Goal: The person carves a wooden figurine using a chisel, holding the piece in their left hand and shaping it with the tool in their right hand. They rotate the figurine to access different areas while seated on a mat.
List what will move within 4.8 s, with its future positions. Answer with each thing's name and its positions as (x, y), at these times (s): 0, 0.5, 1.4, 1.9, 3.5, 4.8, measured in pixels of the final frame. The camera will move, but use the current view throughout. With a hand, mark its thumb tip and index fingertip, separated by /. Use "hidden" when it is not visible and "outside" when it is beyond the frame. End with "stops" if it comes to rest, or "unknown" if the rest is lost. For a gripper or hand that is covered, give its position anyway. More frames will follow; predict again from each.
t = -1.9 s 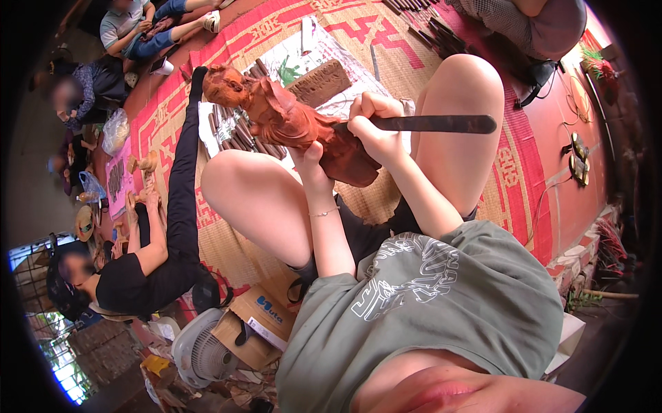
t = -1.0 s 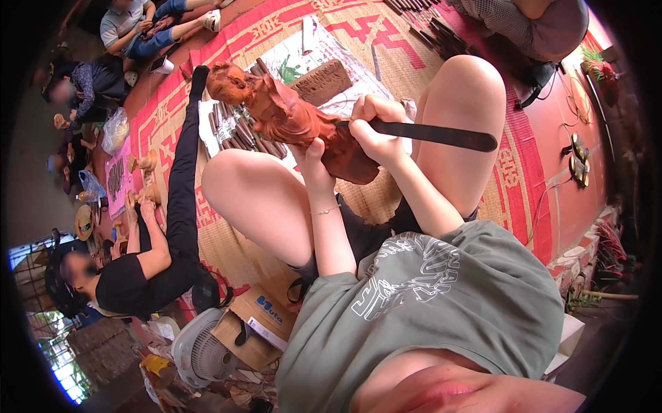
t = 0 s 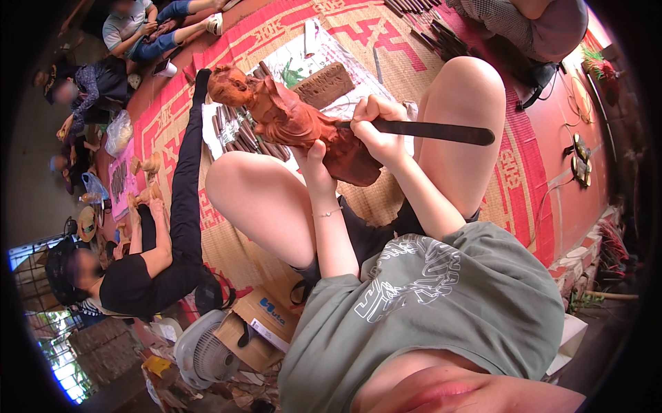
left hand: (318, 141)/(296, 113) (319, 144)/(297, 113) (320, 142)/(304, 113) (324, 143)/(293, 113) (325, 138)/(289, 115) (331, 141)/(283, 124)

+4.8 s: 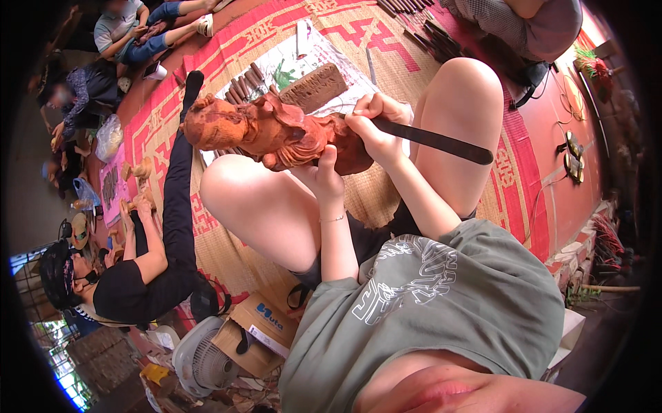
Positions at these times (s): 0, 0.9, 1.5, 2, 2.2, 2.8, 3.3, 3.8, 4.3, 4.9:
reddish wooden figurine: (293, 135) (296, 130) (294, 130) (297, 129) (297, 128) (313, 122) (318, 120) stops
long flat metal chisel: (416, 135) (414, 131) (407, 129) (420, 126) (417, 125) (415, 130) (402, 141) (399, 144) (402, 149) (410, 141)
left hand: (331, 145)/(280, 127) (330, 139)/(281, 126) (327, 141)/(279, 124) (328, 142)/(284, 122) (325, 141)/(284, 121) (311, 132)/(329, 111) (317, 129)/(337, 112) (310, 133)/(335, 114) (313, 133)/(338, 115) (309, 131)/(333, 111)
right hand: (349, 117)/(373, 124) (342, 117)/(363, 122) (346, 118)/(367, 122) (347, 116)/(367, 122) (349, 118)/(365, 122) (352, 129)/(362, 120) (346, 124)/(356, 121) (342, 129)/(354, 127) (348, 133)/(364, 132) (353, 132)/(368, 130)

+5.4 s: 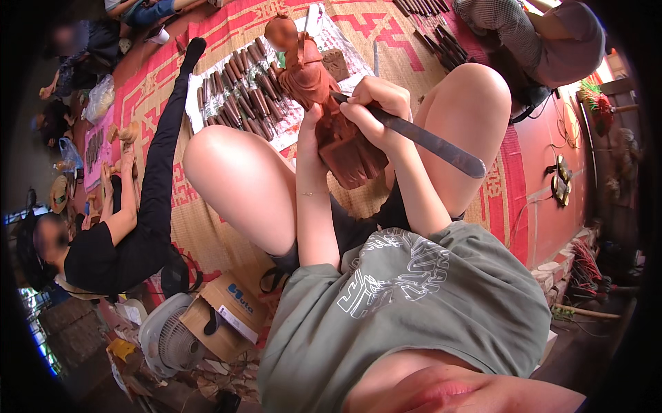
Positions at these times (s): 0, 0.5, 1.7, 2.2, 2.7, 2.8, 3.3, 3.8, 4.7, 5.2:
long flat metal chisel: (405, 128) (416, 131) (419, 125) (409, 131) (420, 131) (416, 126) (408, 126) (409, 116) stops
right hand: (350, 110)/(368, 109) (355, 114)/(375, 113) (361, 105)/(379, 108) (352, 110)/(369, 111) (359, 113)/(378, 113) (358, 109)/(377, 108) (354, 109)/(371, 108) (348, 95)/(365, 98) (356, 101)/(369, 100) (354, 103)/(368, 100)

